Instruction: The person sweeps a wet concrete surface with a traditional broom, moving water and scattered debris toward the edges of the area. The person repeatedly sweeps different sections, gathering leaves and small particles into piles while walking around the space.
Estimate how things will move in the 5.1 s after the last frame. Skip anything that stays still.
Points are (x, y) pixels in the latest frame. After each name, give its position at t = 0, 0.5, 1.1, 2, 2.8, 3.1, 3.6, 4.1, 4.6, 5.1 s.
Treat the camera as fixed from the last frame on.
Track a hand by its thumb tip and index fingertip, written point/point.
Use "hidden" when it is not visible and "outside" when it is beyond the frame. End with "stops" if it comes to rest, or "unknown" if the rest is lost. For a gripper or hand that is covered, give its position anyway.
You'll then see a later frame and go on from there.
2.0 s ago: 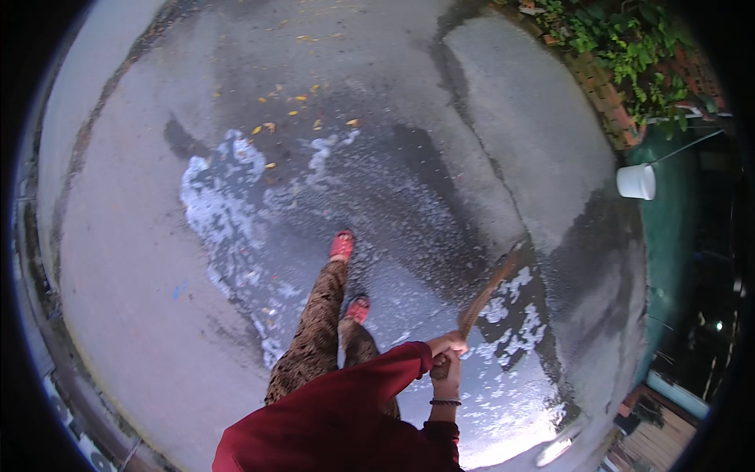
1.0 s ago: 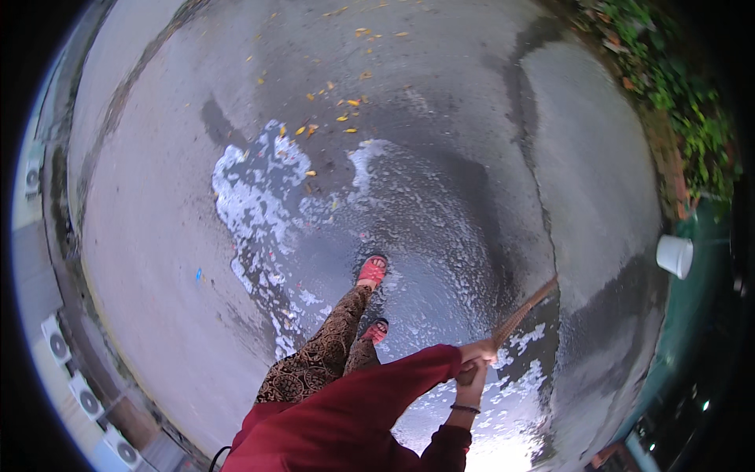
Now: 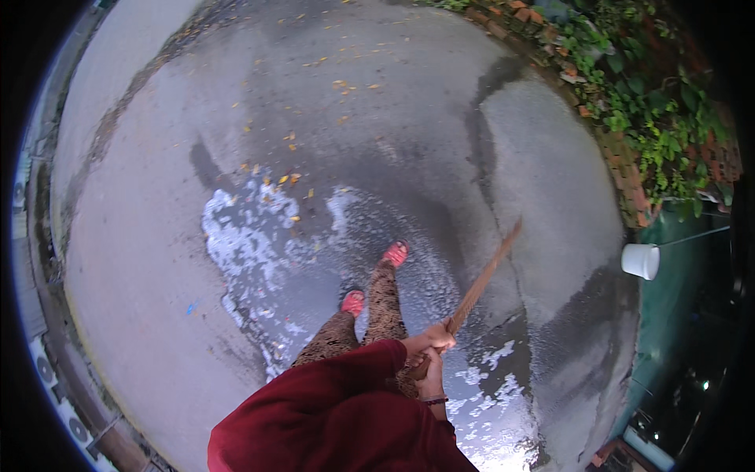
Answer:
brown straw broom: (477, 289) (456, 181) (526, 181) (402, 51) (378, 188) (354, 82) (343, 198) (294, 140) (264, 181) (340, 284)
left hand: (453, 342)/(454, 321) (431, 221)/(428, 220) (514, 227)/(507, 213) (428, 96)/(409, 97) (404, 167)/(405, 169) (408, 71)/(406, 82) (403, 152)/(400, 161) (354, 129)/(353, 133) (357, 181)/(347, 185) (375, 248)/(376, 251)
right hand: (424, 347)/(424, 351) (401, 224)/(400, 226) (492, 226)/(493, 230) (418, 109)/(420, 110) (424, 156)/(429, 158) (418, 55)/(420, 55) (437, 149)/(439, 145) (360, 130)/(365, 129) (367, 194)/(374, 190) (352, 241)/(357, 235)

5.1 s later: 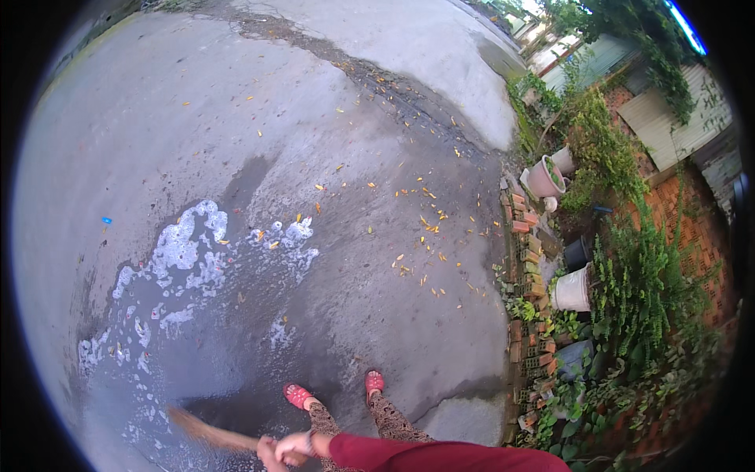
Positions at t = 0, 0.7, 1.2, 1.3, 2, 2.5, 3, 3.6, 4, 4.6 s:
brown straw broom: (230, 440) (226, 376) (201, 468) (206, 451) (200, 450) (212, 450) (163, 316) (144, 437) (120, 301) outside
left hand: (277, 439)/(275, 440) (280, 438)/(263, 422) (230, 470)/(238, 471) (249, 440)/(248, 444) outside (241, 426)/(241, 434) (195, 352)/(191, 340) (166, 418)/(166, 426) (147, 341)/(139, 327) outside
right hand: (280, 453)/(288, 454) outside/(280, 468) (373, 385)/(370, 381) (399, 375)/(397, 371) (399, 356)/(389, 354) (341, 298)/(331, 298) (337, 273)/(328, 273) (343, 300)/(335, 300) (262, 300)/(257, 297) (213, 308)/(211, 307)

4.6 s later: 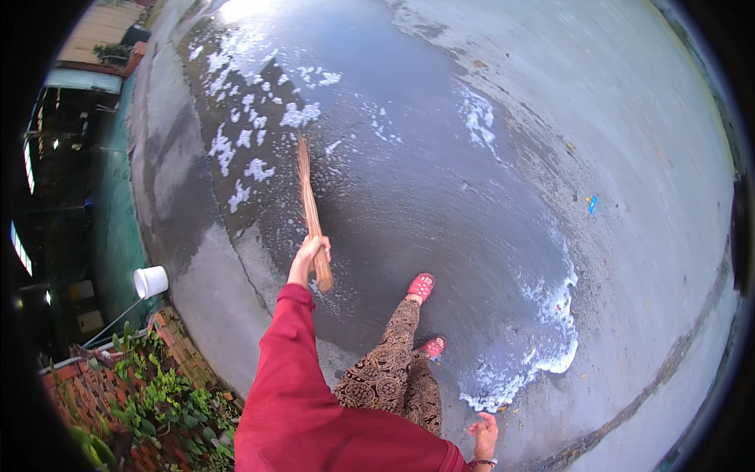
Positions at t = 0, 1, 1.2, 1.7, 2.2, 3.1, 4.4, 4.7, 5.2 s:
brown straw broom: (310, 210) (384, 172) (412, 146) (594, 285) (497, 144) (563, 120) (558, 87) (610, 135) (511, 6)
small blue plastic wrapper: (592, 205) (592, 205) (592, 205) (638, 285) hidden hidden hidden (684, 329) (684, 329)
left hand: (334, 248)/(332, 243) (389, 236)/(382, 214) (425, 186)/(416, 178) (562, 313)/(569, 287) (483, 219)/(469, 177) (542, 160)/(547, 143) (542, 129)/(537, 108) (579, 136)/(579, 140) (507, 29)/(504, 27)
right hand: (479, 424)/(481, 415) (515, 392)/(515, 384) (548, 381)/(547, 373) (558, 396)/(557, 388) (555, 360)/(556, 353) (586, 291)/(582, 283) (592, 300)/(586, 297) (604, 246)/(601, 237) (590, 272)/(589, 266)

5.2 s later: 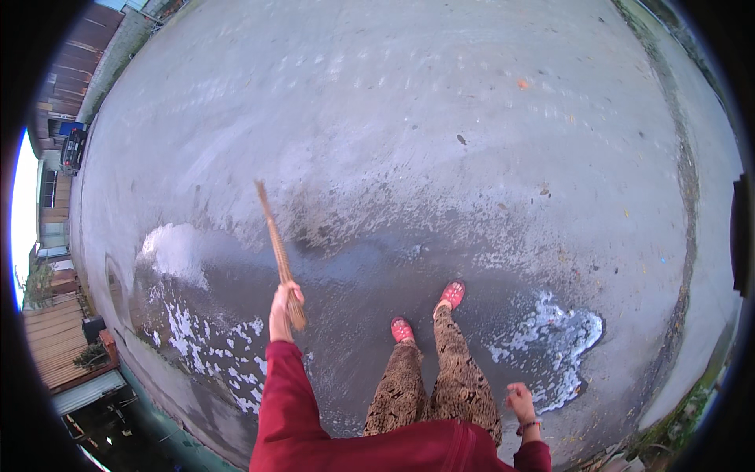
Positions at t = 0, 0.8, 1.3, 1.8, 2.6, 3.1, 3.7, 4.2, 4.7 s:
brown straw broom: (280, 253) (584, 287) (352, 168) (385, 120) (407, 36) (209, 141) (201, 88) (177, 80) (288, 12)
left hand: (301, 287)/(297, 288) (547, 317)/(550, 301) (371, 235)/(358, 218) (432, 166)/(407, 157) (410, 61)/(405, 67) (230, 111)/(231, 115) (220, 80)/(222, 82) (188, 81)/(187, 84) (250, 33)/(264, 32)
right hand: (512, 394)/(510, 388) (554, 293)/(537, 294) (512, 267)/(509, 261) (540, 270)/(537, 268) (569, 140)/(564, 148) (423, 28)/(423, 32) outside outside (265, 68)/(275, 71)

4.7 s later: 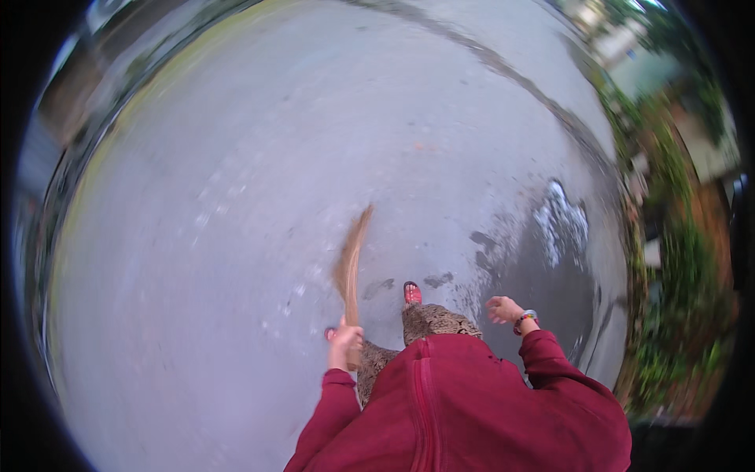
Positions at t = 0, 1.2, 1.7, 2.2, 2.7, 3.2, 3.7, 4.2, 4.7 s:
brown straw broom: (350, 281) (432, 198) (549, 154) (474, 142) (524, 151) (516, 160) (553, 151) (493, 124) (527, 112)
left hand: (362, 336)/(346, 321) (457, 217)/(458, 221) (542, 164)/(539, 167) (487, 169)/(485, 171) (537, 178)/(526, 178) (522, 189)/(521, 191) (556, 169)/(553, 169) (498, 151)/(497, 154) (531, 128)/(525, 129)
right hand: (494, 311)/(488, 307) (554, 288)/(551, 287) (555, 167)/(540, 177) (495, 161)/(493, 170) (542, 171)/(538, 177) (547, 182)/(547, 184) (558, 172)/(557, 173) (519, 139)/(521, 142) (525, 125)/(526, 125)

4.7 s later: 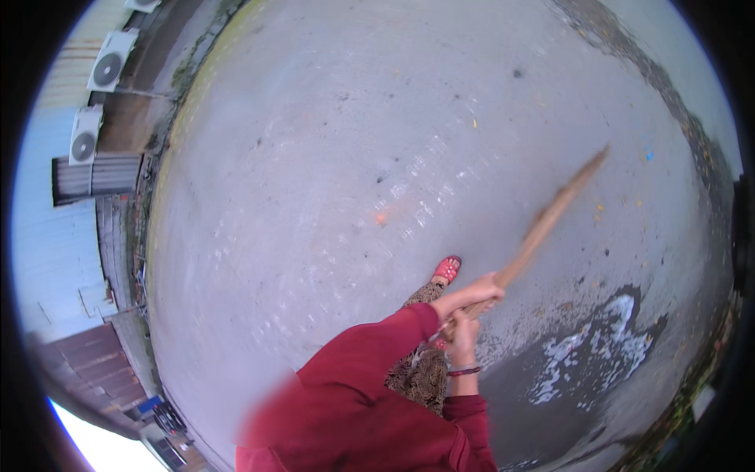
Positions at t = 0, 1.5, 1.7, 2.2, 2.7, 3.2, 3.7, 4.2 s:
brown straw broom: (533, 240) (353, 121) (391, 103) (618, 146) (478, 24) (509, 28) (686, 85) (588, 0)
left hand: (500, 298)/(500, 283) (369, 139)/(372, 143) (418, 121)/(412, 119) (599, 175)/(593, 161) (475, 52)/(470, 55) (539, 66)/(531, 65) (663, 71)/(660, 71) (592, 18)/(590, 16)
right hand: (452, 312)/(453, 314) (582, 220)/(579, 218) (626, 299)/(624, 299) (594, 259)/(591, 258) (604, 303)/(601, 304) (661, 186)/(657, 185) (637, 248)/(634, 248) (673, 232)/(670, 232)

